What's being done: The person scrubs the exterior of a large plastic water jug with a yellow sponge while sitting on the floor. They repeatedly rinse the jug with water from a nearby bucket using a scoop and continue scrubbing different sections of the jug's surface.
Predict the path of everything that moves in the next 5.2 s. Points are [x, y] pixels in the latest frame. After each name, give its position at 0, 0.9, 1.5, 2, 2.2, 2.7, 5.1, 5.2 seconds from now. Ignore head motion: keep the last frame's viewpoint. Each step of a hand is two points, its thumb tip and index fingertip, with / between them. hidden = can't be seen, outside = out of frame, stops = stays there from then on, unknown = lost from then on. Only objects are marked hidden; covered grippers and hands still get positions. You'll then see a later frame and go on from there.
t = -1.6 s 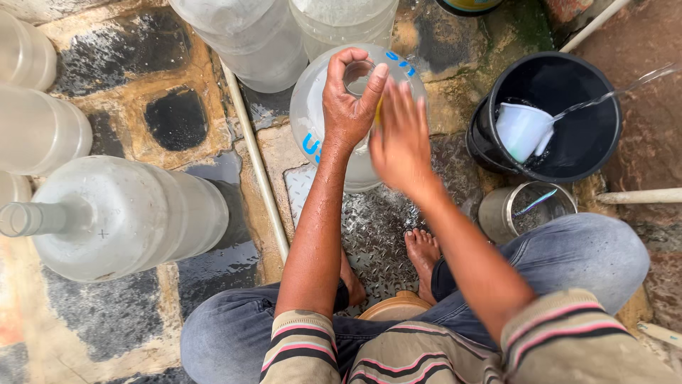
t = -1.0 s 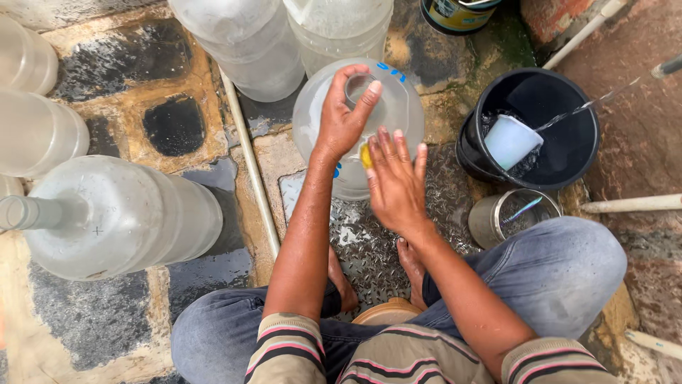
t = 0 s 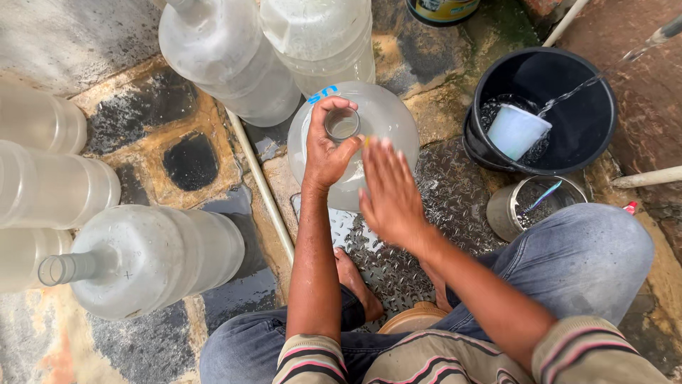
large clear plastic water jug with blue US lettering: [353, 145] [360, 156] [343, 177] [341, 184] [340, 188] [346, 168] [360, 151] [360, 151]
yellow sponge: [367, 141] [368, 142] [369, 143] [366, 179] [334, 120] hidden hidden [570, 27]
left hand: [358, 138]/[346, 103] [369, 157]/[359, 133] [290, 183]/[264, 165] [276, 197]/[249, 183] [302, 198]/[280, 178] [340, 169]/[316, 150] [365, 130]/[339, 111] [366, 128]/[339, 110]
right hand: [361, 190]/[368, 146] [373, 93]/[371, 78] [377, 174]/[378, 141] [361, 221]/[365, 180] [343, 121]/[337, 130] [359, 223]/[344, 186] unknown

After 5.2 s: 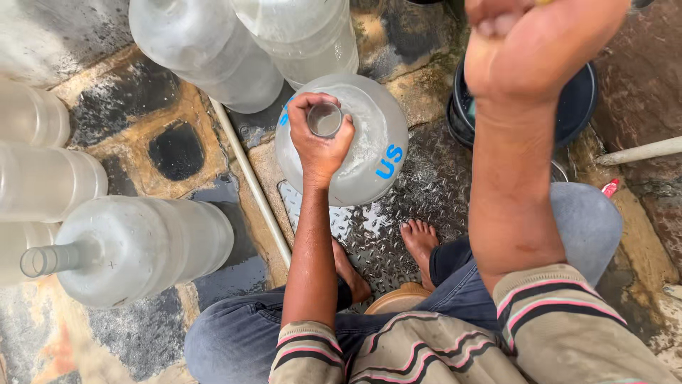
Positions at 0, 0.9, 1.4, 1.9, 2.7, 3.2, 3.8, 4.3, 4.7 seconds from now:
large clear plastic water jug with blue US lettering: [342, 139] [349, 131] [344, 128] [340, 130] [331, 127] [345, 129] [341, 135] [309, 167] [322, 153]
yellow sponge: [543, 2] [414, 119] [453, 93] [433, 119] [413, 109] [323, 69] [365, 78] [349, 117] [309, 128]
left hand: [348, 115]/[319, 97] [355, 116]/[321, 102] [347, 113]/[331, 100] [338, 110]/[323, 102] [345, 98]/[323, 90] [361, 96]/[328, 82] [311, 138]/[284, 112] [275, 183]/[246, 168] [315, 154]/[285, 140]
right hand: outside [392, 125]/[402, 107] [510, 55]/[484, 74] [445, 90]/[428, 111] [420, 116]/[422, 93] [334, 84]/[321, 61] [378, 81]/[364, 68] [362, 123]/[348, 103] [325, 175]/[311, 138]

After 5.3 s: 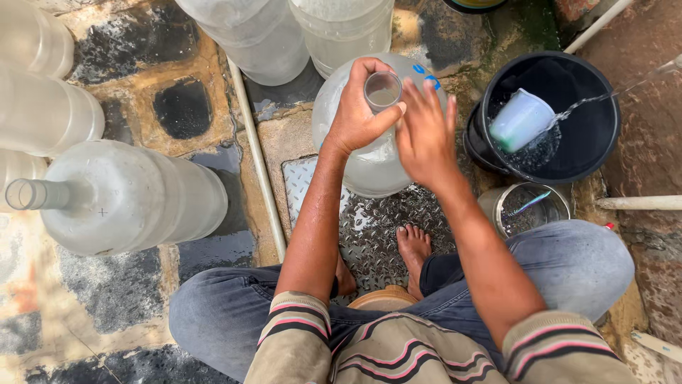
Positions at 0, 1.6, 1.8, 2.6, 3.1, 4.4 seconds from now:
large clear plastic water jug with blue US lettering: [375, 126] [487, 37] outside [306, 17] [333, 16] [411, 116]
left hand: [400, 105]/[385, 68] [358, 159]/[344, 123] [394, 135]/[379, 100] [393, 121]/[379, 89] [388, 125]/[377, 97] [346, 212]/[346, 196]

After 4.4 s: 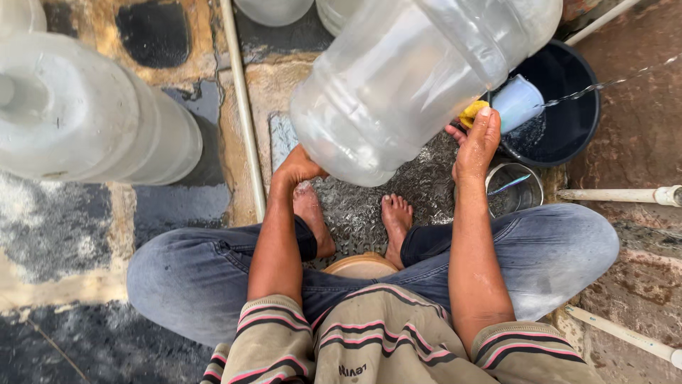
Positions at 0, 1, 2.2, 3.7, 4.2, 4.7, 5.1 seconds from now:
large clear plastic water jug with blue US lettering: [416, 80] [352, 66] [356, 71] [368, 92] [388, 107] [398, 106] [394, 111]
yellow sponge: [473, 112] [338, 107] [394, 52] [437, 49] [351, 90] [364, 76] [358, 82]
left hand: [331, 174]/[331, 158] [318, 82]/[305, 62] [321, 86]/[311, 64] [341, 143]/[301, 125] [364, 115]/[368, 94] [379, 99]/[372, 84] [372, 103]/[366, 86]
right hand: [485, 112]/[471, 111] [337, 103]/[335, 95] [395, 52]/[389, 45] [425, 65]/[436, 42] [380, 100]/[387, 70] outside/[656, 299] [674, 311]/[652, 308]

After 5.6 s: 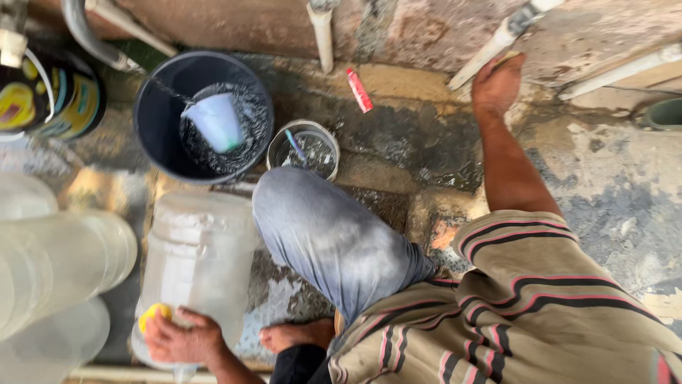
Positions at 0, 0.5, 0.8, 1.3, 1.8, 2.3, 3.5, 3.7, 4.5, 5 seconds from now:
large clear plastic water jug with blue US lettering: [197, 275] [195, 290] [144, 278] [180, 253] [186, 286] [163, 295] [165, 303] [177, 291] [182, 275] [185, 305]
yellow sponge: [155, 317] [156, 343] [105, 319] [142, 292] [176, 294] hidden hidden [153, 217] [160, 300] [169, 270]
yellow valve lever: [510, 55] [474, 48] [474, 48] [474, 48] hidden hidden hidden hidden hidden hidden
left hand: [181, 312]/[164, 314] [175, 335]/[154, 341] [137, 323]/[115, 324] [169, 300]/[152, 301] [166, 327]/[140, 336] [168, 336]/[147, 339] [173, 339]/[154, 354] [204, 318]/[182, 338] [239, 303]/[226, 328] [186, 329]/[161, 347]
right hand: [494, 55]/[514, 52] [581, 56]/[610, 52] [560, 59]/[571, 62] [649, 18]/[631, 26] [185, 268]/[163, 253] [153, 216]/[147, 196] [154, 286]/[138, 274] [149, 237]/[141, 219] [171, 301]/[155, 295] [164, 284]/[148, 258]

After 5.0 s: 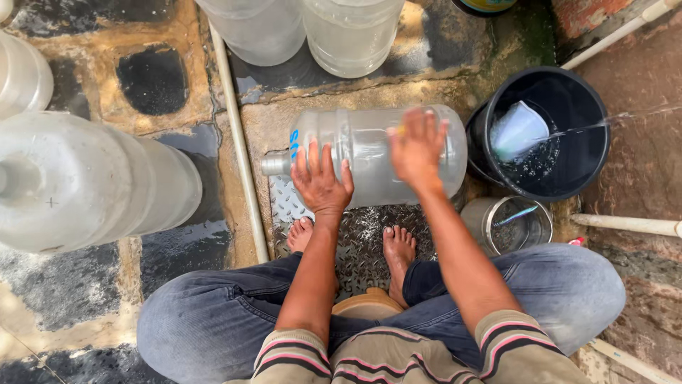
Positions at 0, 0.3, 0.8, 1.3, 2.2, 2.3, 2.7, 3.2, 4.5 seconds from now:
large clear plastic water jug with blue US lettering: [373, 157] [391, 144] [393, 148] [389, 142] [384, 153] [384, 155] [378, 159] [372, 141] [387, 132]
yellow sponge: [401, 130] [391, 113] [415, 125] [410, 124] [335, 124] [389, 117] [325, 122] [326, 111] [429, 128]
pale blue plastic scoop mug: [518, 131] [518, 131] [524, 115] [538, 115] [530, 126] stops
left hand: [346, 161]/[327, 143] [362, 179]/[340, 163] [421, 149]/[411, 126] [424, 146]/[406, 123] [359, 136]/[342, 124] [407, 146]/[385, 119] [362, 128]/[332, 117] [362, 135]/[335, 107] [397, 177]/[389, 156]
right hand: [389, 131]/[409, 106] [374, 128]/[374, 107] [556, 91]/[563, 94] [549, 107]/[556, 113] [513, 101]/[527, 83] [458, 112]/[480, 97] [460, 137]/[480, 129] [445, 169]/[468, 159] [425, 144]/[436, 119]

